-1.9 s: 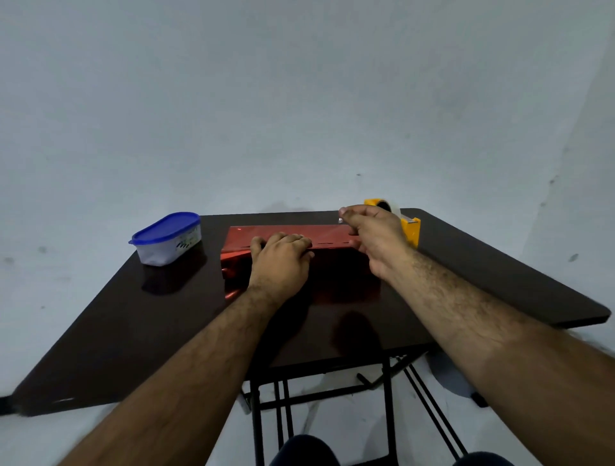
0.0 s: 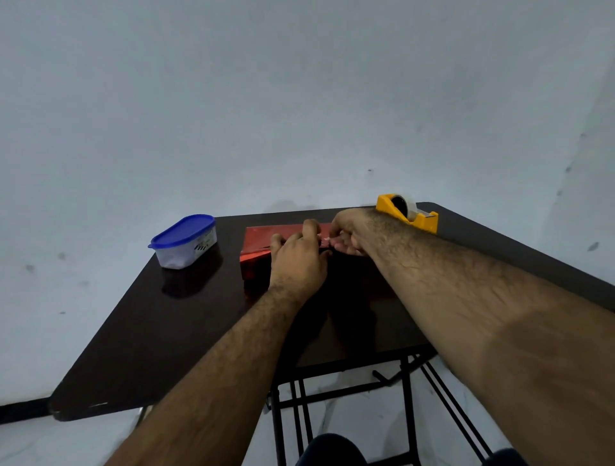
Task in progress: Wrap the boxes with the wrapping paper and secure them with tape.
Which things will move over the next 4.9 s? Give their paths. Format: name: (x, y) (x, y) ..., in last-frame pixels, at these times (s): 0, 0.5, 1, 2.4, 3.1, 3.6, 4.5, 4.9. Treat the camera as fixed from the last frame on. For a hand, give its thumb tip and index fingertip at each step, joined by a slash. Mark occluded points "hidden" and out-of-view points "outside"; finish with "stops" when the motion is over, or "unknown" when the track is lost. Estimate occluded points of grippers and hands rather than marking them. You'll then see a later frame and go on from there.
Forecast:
left hand: (327, 252)/(316, 231) (323, 250)/(325, 247) (327, 248)/(324, 246) (327, 249)/(326, 240) (324, 254)/(322, 237) (327, 253)/(330, 239) (400, 210)/(397, 208) (426, 229)/(405, 220)

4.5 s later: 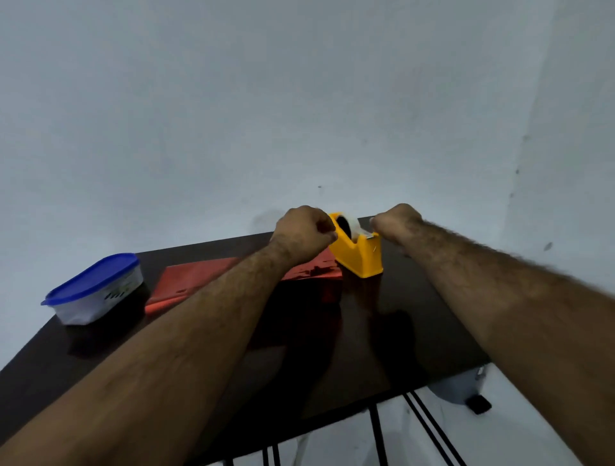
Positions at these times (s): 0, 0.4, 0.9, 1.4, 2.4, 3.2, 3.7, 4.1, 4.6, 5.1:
piece of clear tape: hidden hidden hidden (381, 250) (294, 236) (298, 266) (292, 260) (295, 262) (299, 270) (298, 273)
left hand: (333, 234)/(331, 231) (369, 249)/(348, 241) (366, 246)/(351, 241) (362, 247)/(351, 243) (282, 245)/(282, 248) (286, 267)/(284, 270) (278, 261)/(276, 264) (281, 262)/(279, 264) (287, 268)/(282, 270) (293, 272)/(283, 271)
right hand: (373, 226)/(386, 227) (372, 232)/(383, 226) (379, 233)/(380, 231) (385, 257)/(388, 255) (328, 246)/(322, 231) (317, 284)/(314, 264) (315, 285)/(310, 261) (319, 284)/(314, 272) stops

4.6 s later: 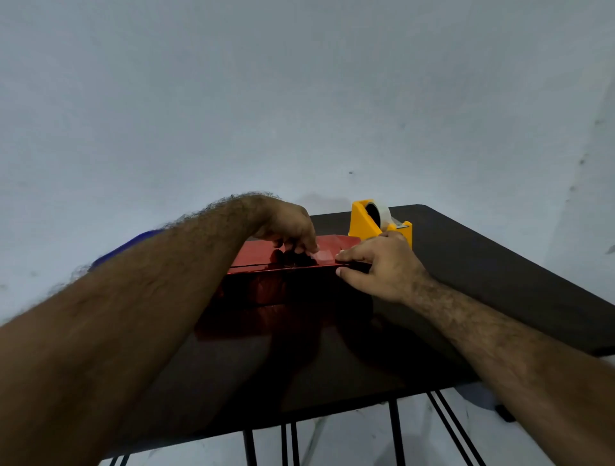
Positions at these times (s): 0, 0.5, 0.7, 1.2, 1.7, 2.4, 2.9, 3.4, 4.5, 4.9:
box wrapped in shiny red paper: (285, 267) (285, 267) (285, 267) (285, 267) (285, 267) (285, 267) (285, 267) (285, 267) (270, 272) (271, 272)
piece of clear tape: hidden hidden hidden hidden hidden hidden hidden (398, 215) (241, 234) (250, 237)
left hand: (311, 252)/(306, 255) (317, 257)/(307, 255) (318, 256)/(294, 249) (324, 259)/(294, 248) (388, 235)/(375, 229) (401, 236)/(377, 228) (402, 237)/(380, 230) (375, 219)/(372, 221) (224, 242)/(229, 244) (236, 246)/(237, 246)
right hand: (340, 265)/(335, 256) (341, 266)/(335, 256) (341, 264)/(335, 255) (338, 264)/(338, 255) (406, 214)/(414, 222) (406, 219)/(407, 215) (409, 242)/(417, 239) (406, 220)/(406, 216) (265, 275)/(266, 255) (267, 277)/(265, 260)

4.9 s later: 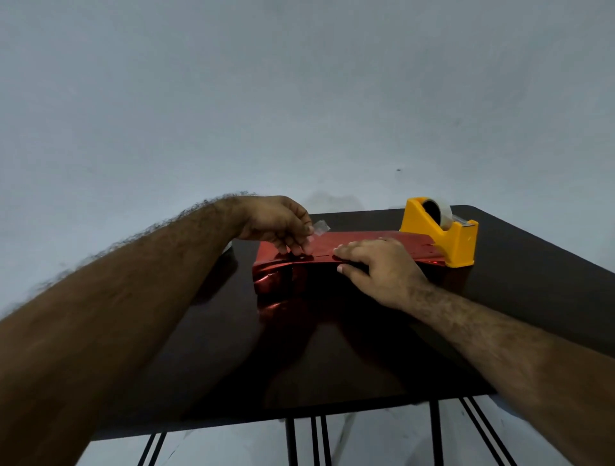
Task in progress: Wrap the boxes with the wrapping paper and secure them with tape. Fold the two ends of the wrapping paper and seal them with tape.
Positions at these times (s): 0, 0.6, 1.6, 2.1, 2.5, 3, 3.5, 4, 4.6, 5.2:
piece of clear tape: (320, 228) (311, 235) (319, 243) (325, 248) (326, 254) (323, 255) (327, 252) (327, 252) (327, 252) hidden
left hand: (306, 235)/(307, 236) (295, 239)/(298, 239) (302, 245)/(309, 245) (304, 247)/(311, 248) (313, 258)/(312, 254) (311, 242)/(286, 240) (311, 227)/(319, 224) (312, 264)/(313, 244) (294, 215)/(256, 197) (299, 231)/(293, 214)
right hand: (340, 267)/(334, 251) (342, 267)/(336, 250) (340, 233)/(336, 236) (345, 238)/(336, 236) (317, 255)/(335, 245) (322, 255)/(342, 247) (351, 235)/(337, 229) (333, 285)/(333, 241) (336, 259)/(348, 229) (326, 280)/(329, 242)

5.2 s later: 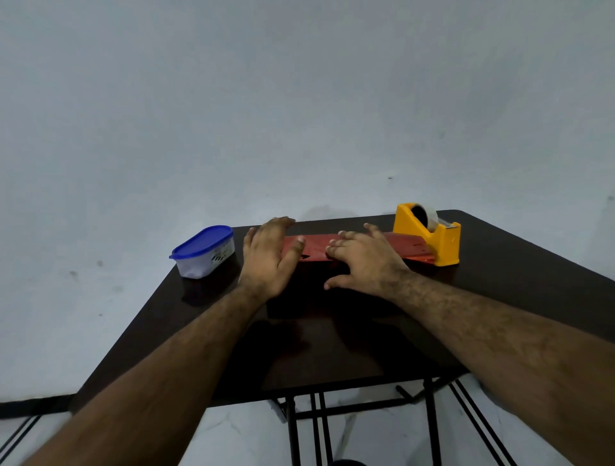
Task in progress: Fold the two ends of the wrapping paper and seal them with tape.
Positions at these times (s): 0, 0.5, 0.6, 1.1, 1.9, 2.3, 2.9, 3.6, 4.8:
box wrapped in shiny red paper: (344, 261) (335, 210) (330, 200) (334, 222) (329, 232) (332, 227) stops
left hand: (298, 236)/(292, 220) (297, 218)/(279, 217) (323, 226)/(297, 208) (339, 257)/(310, 225) (309, 161)/(313, 172) (307, 163)/(301, 166) (324, 181)/(321, 175) (329, 185)/(330, 175) (337, 192)/(333, 173)
right hand: (323, 280)/(325, 245) (346, 190)/(343, 192) (353, 181)/(342, 192) (369, 193)/(355, 200) (341, 162)/(335, 161) (338, 168)/(343, 163) (335, 169)/(335, 177) (336, 176)/(331, 160) (345, 177)/(341, 165)

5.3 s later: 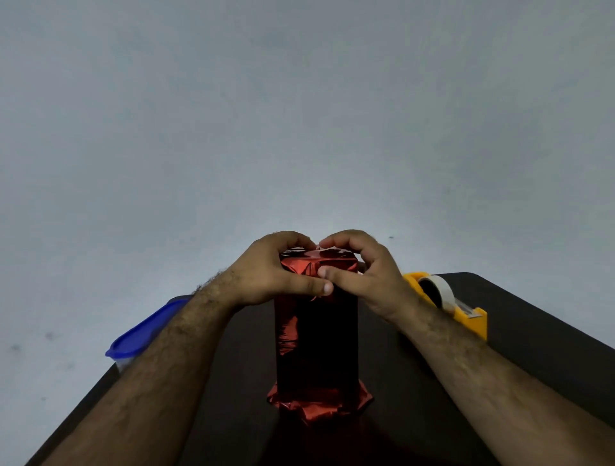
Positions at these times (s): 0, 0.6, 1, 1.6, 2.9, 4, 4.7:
box wrapped in shiny red paper: (318, 333) (317, 334) (316, 330) (316, 333) (336, 335) stops
piece of clear tape: hidden hidden hidden hidden (465, 294) (455, 284) (336, 252)
left hand: (328, 287)/(318, 248) (315, 267)/(315, 243) (318, 252)/(319, 247) (322, 269)/(316, 250) (352, 268)/(340, 258) (353, 270)/(337, 262) (352, 270)/(339, 256)
right hand: (322, 270)/(323, 245) (323, 272)/(326, 249) (324, 285)/(328, 251) (399, 231)/(375, 233) (474, 302)/(473, 304) (462, 278)/(456, 281) (330, 247)/(327, 245)

